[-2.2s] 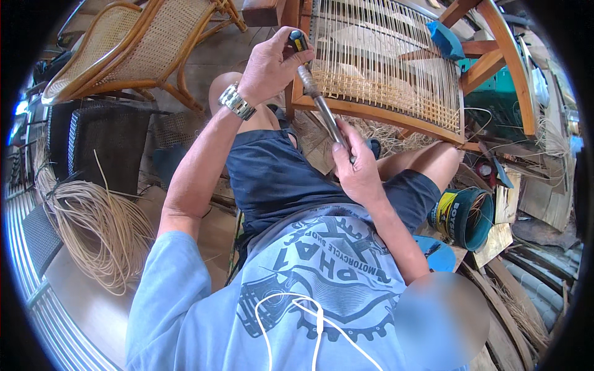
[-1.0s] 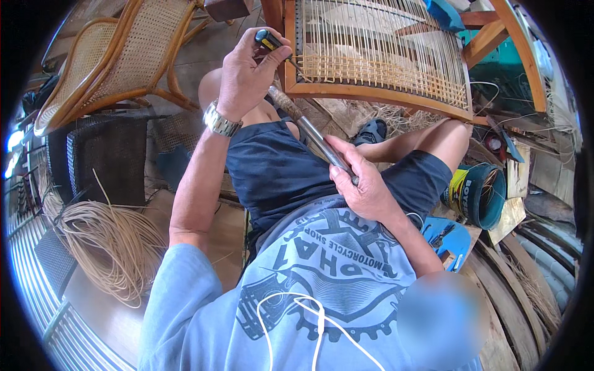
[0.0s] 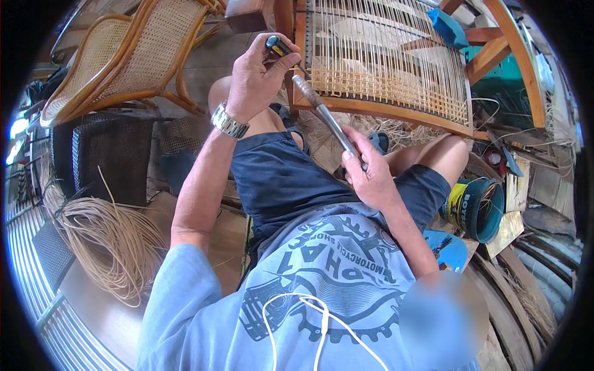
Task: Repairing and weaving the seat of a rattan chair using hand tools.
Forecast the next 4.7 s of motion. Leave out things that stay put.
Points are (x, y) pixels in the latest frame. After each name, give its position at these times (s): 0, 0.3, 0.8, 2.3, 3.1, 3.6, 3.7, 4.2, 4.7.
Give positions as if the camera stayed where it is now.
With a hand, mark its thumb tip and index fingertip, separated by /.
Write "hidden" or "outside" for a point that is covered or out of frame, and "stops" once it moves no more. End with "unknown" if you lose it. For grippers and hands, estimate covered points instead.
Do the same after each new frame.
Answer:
black and yellow screwdriver: (283, 51) (286, 45) (288, 46) (284, 39) (320, 37) (323, 35) (325, 40) (328, 37) (323, 41)
metal-handled hammer: (329, 119) (322, 123) (317, 129) (319, 126) (383, 85) (380, 93) (382, 92) (385, 85) (384, 90)
left hand: (298, 58)/(294, 47) (301, 53)/(295, 42) (302, 53)/(297, 42) (298, 46)/(296, 35) (329, 45)/(326, 33) (332, 47)/(329, 33) (333, 50)/(330, 37) (337, 48)/(329, 31) (336, 52)/(328, 39)
right hand: (344, 157)/(341, 135) (343, 160)/(339, 136) (339, 158)/(334, 135) (346, 162)/(345, 134) (391, 120)/(392, 98) (390, 125)/(386, 106) (393, 124)/(390, 106) (393, 121)/(393, 102) (395, 127)/(394, 106)

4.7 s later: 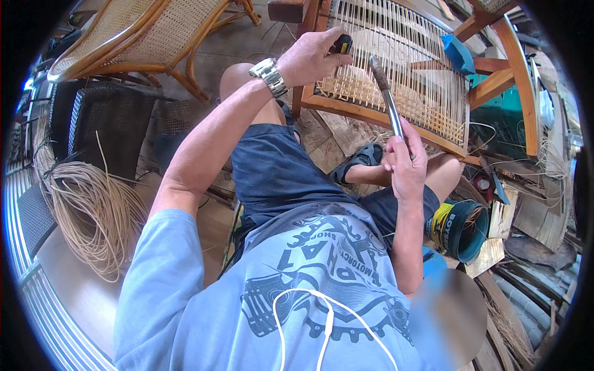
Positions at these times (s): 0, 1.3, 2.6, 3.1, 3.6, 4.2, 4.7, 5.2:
black and yellow screwdriver: (342, 47) (341, 40) (338, 38) (335, 44) (342, 37) (340, 48) (333, 42) (328, 35)
metal-handled hammer: (390, 102) (385, 97) (379, 117) (329, 123) (377, 117) (329, 125) (340, 115) (379, 113)
left hand: (352, 59)/(346, 46) (347, 51)/(343, 37) (346, 49)/(343, 39) (343, 54)/(340, 43) (351, 46)/(348, 36) (348, 57)/(345, 46) (344, 53)/(342, 42) (339, 46)/(337, 37)
right hand: (395, 138)/(397, 118) (385, 132)/(386, 114) (387, 152)/(384, 133) (341, 154)/(340, 132) (375, 152)/(377, 134) (343, 152)/(340, 128) (349, 146)/(350, 126) (383, 152)/(384, 133)

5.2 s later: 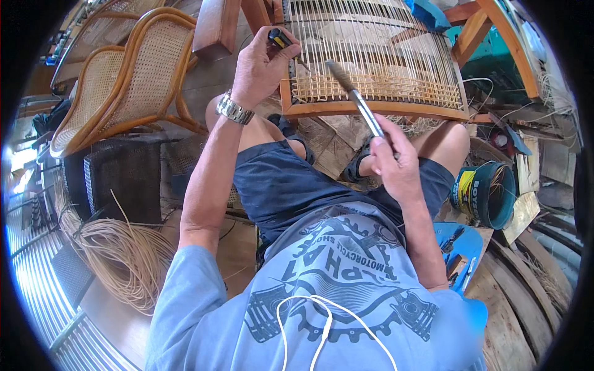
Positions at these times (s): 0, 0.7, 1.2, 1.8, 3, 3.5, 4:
black and yellow screwdriver: (283, 44) (305, 54) (300, 60) (284, 53) (294, 63) (271, 57) (302, 45)
metal-handled hammer: (360, 104) (363, 99) (368, 101) (369, 105) (363, 106) (374, 106) (390, 93)
left hand: (298, 51)/(293, 42) (319, 65)/(312, 53) (312, 70)/(306, 56) (298, 61)/(294, 50) (304, 70)/(301, 58) (286, 63)/(283, 51) (316, 53)/(309, 42)
right hand: (374, 142)/(372, 122) (378, 138)/(375, 116) (386, 140)/(381, 119) (386, 144)/(383, 123) (377, 142)/(374, 123) (386, 140)/(384, 121) (398, 129)/(397, 111)

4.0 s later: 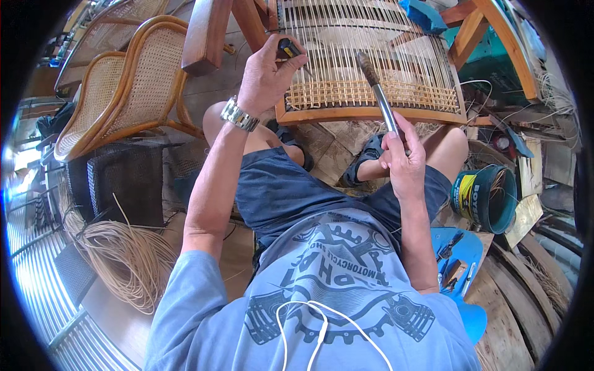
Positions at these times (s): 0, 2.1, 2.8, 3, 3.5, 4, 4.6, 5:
black and yellow screwdriver: (291, 53) (300, 68) (309, 49) (312, 55) (307, 49) (306, 52) (309, 62) (312, 58)
metal-handled hammer: (381, 97) (351, 124) (359, 108) (377, 102) (376, 99) (377, 100) (376, 110) (374, 109)
left hand: (305, 60)/(298, 49) (309, 77)/(304, 65) (320, 59)/(314, 49) (320, 63)/(316, 52) (318, 59)/(312, 49) (317, 63)/(315, 52) (318, 72)/(316, 61) (320, 70)/(318, 58)
right hand: (390, 134)/(389, 115) (373, 157)/(370, 135) (380, 137)/(375, 119) (389, 135)/(386, 118) (388, 131)/(384, 114) (387, 132)/(383, 115) (390, 144)/(386, 125) (387, 143)/(384, 124)

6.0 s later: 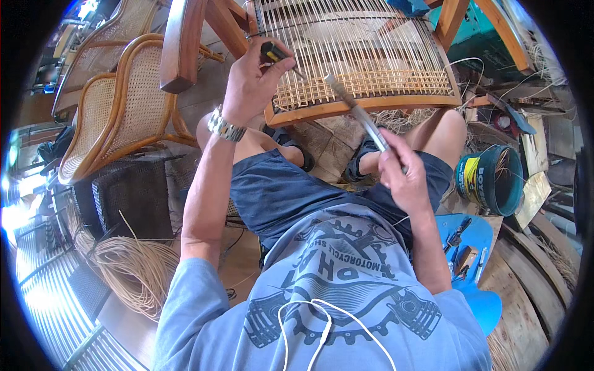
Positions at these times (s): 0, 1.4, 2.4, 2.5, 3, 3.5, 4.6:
black and yellow screwdriver: (278, 56) (289, 55) (300, 64) (302, 67) (298, 78) (298, 50) (307, 53)
metal-handled hammer: (364, 119) (315, 129) (373, 100) (367, 99) (327, 148) (374, 100) (355, 102)
left hand: (293, 63)/(288, 53) (300, 63)/(295, 54) (311, 72)/(307, 60) (314, 75)/(310, 63) (309, 86)/(303, 75) (312, 57)/(304, 46) (318, 63)/(314, 53)
right hand: (381, 155)/(376, 135) (339, 157)/(334, 136) (388, 138)/(384, 117) (382, 137)/(379, 117) (354, 172)/(348, 152) (388, 133)/(385, 114) (375, 127)/(371, 111)

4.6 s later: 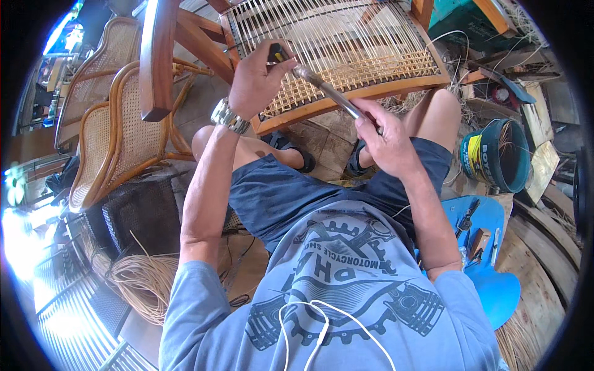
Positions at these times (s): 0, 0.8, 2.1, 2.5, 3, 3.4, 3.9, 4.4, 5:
black and yellow screwdriver: (280, 57) (267, 61) (289, 69) (285, 64) (289, 51) (283, 59) (281, 56) (298, 56) (294, 63)
metal-handled hammer: (336, 96) (318, 118) (343, 105) (336, 104) (349, 92) (321, 115) (353, 110) (361, 85) (347, 106)
left hand: (293, 65)/(288, 55) (283, 64)/(276, 55) (300, 75)/(294, 65) (298, 68)/(292, 58) (299, 60)/(294, 51) (298, 65)/(292, 57) (296, 62)/(291, 53) (307, 63)/(301, 53) (309, 71)/(301, 60)
right hand: (360, 119)/(354, 104) (344, 143)/(338, 120) (368, 136)/(363, 116) (364, 129)/(360, 110) (370, 119)/(365, 101) (340, 147)/(337, 128) (367, 144)/(364, 125) (382, 115)/(376, 99) (378, 130)/(370, 113)

